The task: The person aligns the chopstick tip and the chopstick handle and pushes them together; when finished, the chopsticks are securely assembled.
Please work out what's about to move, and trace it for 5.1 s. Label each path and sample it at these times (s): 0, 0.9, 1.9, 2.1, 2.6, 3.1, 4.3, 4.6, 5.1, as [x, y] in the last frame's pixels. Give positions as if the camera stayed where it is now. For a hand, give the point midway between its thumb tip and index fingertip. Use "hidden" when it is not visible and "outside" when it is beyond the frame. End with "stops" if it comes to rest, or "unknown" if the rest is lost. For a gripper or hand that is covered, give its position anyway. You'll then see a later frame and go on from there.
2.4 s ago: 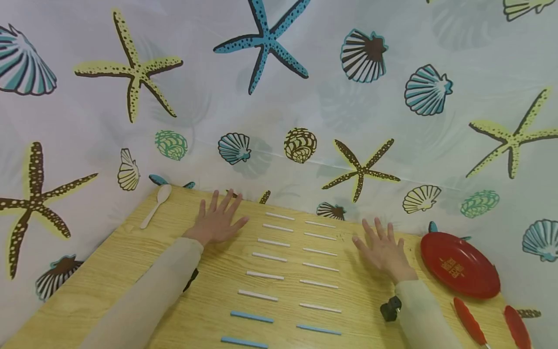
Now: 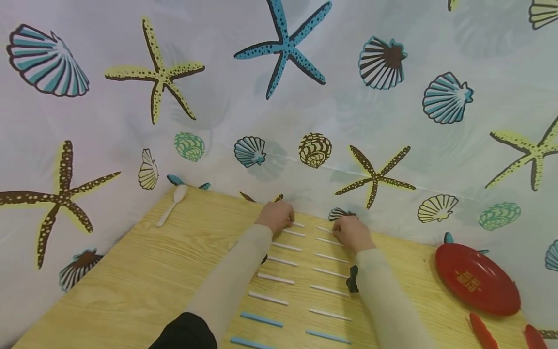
white chopstick handle: [296, 224] [298, 208] [307, 222] [307, 222] [307, 222] [311, 226] [303, 230] [304, 234] [290, 225]
white chopstick tip: [326, 230] [341, 229] [329, 226] [328, 226] [328, 226] [326, 228] [318, 231] [313, 233] [308, 216]
left hand: [278, 219] [275, 206] [285, 217] [285, 218] [285, 218] [288, 220] [281, 227] [281, 231] [264, 225]
right hand: [313, 227] [327, 225] [318, 224] [317, 225] [314, 227] [312, 227] [303, 231] [299, 231] [304, 221]

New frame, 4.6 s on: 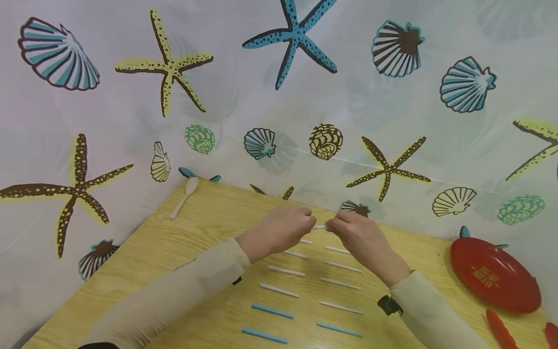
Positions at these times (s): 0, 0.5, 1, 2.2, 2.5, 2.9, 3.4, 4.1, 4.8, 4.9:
white chopstick handle: [315, 228] [301, 219] [261, 209] [203, 236] stops
white chopstick tip: [323, 227] [319, 210] [270, 196] [222, 206] [219, 210] stops
white chopstick handle: [304, 225] [304, 225] [304, 225] [304, 225] [304, 225] [304, 225] [304, 225] [306, 225] [314, 217] [314, 214]
left hand: [291, 224] [274, 218] [239, 208] [204, 211] [209, 207] [255, 209] [285, 212] [282, 217] [291, 208] [291, 209]
right hand: [309, 225] [314, 215] [317, 222] [320, 231] [320, 230] [319, 229] [323, 228] [321, 228] [324, 222] [326, 222]

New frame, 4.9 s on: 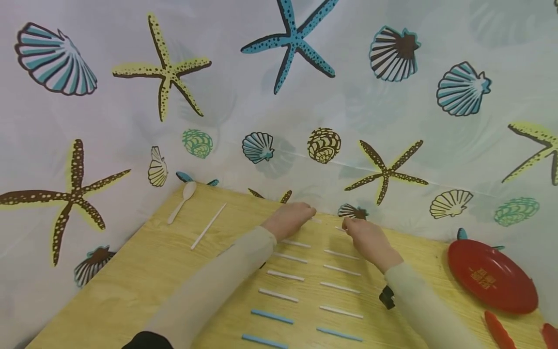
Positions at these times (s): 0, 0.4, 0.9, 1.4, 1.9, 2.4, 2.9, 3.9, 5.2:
white chopstick handle: [314, 218] [316, 218] [318, 230] [326, 231] [326, 234] [327, 236] [325, 235] [325, 237] hidden
white chopstick tip: [339, 228] [351, 230] [347, 235] [340, 236] [340, 238] [341, 240] [337, 238] [334, 233] [239, 208]
left hand: [290, 213] [291, 214] [295, 224] [300, 226] [299, 229] [296, 232] [296, 229] [299, 234] [221, 212]
right hand: [325, 225] [332, 227] [330, 231] [324, 231] [324, 233] [324, 234] [322, 232] [313, 229] [317, 244]

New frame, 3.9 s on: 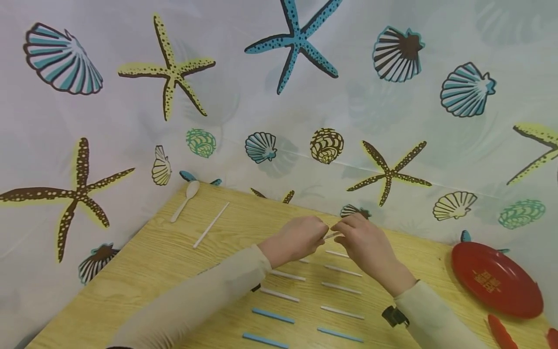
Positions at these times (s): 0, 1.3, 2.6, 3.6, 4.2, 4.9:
white chopstick handle: [327, 238] hidden hidden [212, 237] stops
white chopstick tip: [337, 234] [242, 208] [234, 206] [229, 213] stops
white chopstick handle: [303, 243] [303, 243] [303, 243] [303, 243] [305, 243] [307, 231]
white chopstick tip: [337, 254] [337, 254] [337, 254] [337, 254] [335, 253] [340, 241]
left hand: [301, 235] [223, 211] [221, 206] [284, 238] [281, 235] [280, 228]
right hand: [315, 230] [319, 245] [319, 247] [319, 248] [320, 248] [322, 239]

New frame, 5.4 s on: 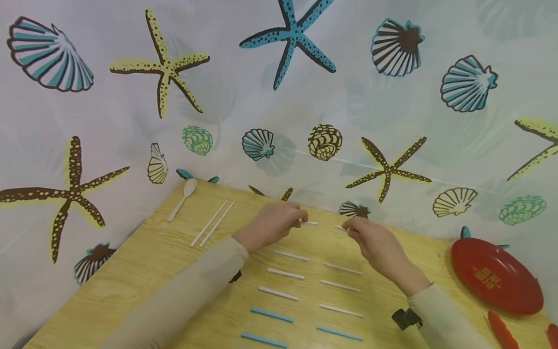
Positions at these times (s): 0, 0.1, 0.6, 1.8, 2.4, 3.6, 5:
white chopstick handle: [308, 223] [311, 220] [320, 219] [322, 222] [324, 227] [321, 235] [227, 241]
white chopstick tip: [342, 229] [342, 226] [339, 224] [338, 227] [337, 229] [329, 234] [248, 210]
left hand: [285, 219] [288, 217] [296, 217] [295, 215] [292, 219] [295, 231] [227, 218]
right hand: [325, 225] [325, 224] [323, 222] [324, 225] [327, 229] [318, 229] [320, 261]

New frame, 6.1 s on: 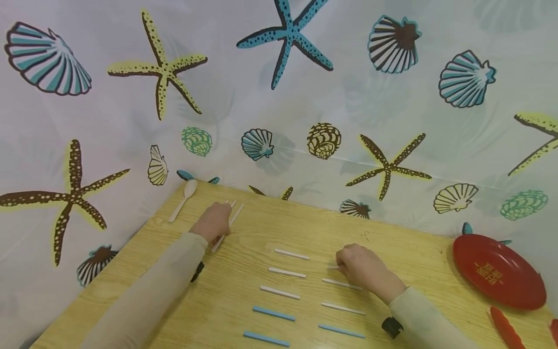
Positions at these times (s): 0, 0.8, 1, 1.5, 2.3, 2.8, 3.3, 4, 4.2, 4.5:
white chopstick handle: [292, 254] [292, 254] [292, 254] [292, 254] [299, 258] [298, 257] [300, 250] [314, 231] [317, 228] [319, 228]
white chopstick tip: [334, 267] [334, 267] [334, 267] [334, 267] [334, 265] [333, 265] [337, 255] [339, 236] [335, 232] [333, 231]
left hand: [221, 221] [221, 220] [226, 216] [271, 238] [279, 250] [277, 247] [282, 241] [293, 225] stops
right hand: [319, 258] [320, 258] [320, 258] [320, 259] [320, 259] [320, 258] [322, 248] [319, 230] stops

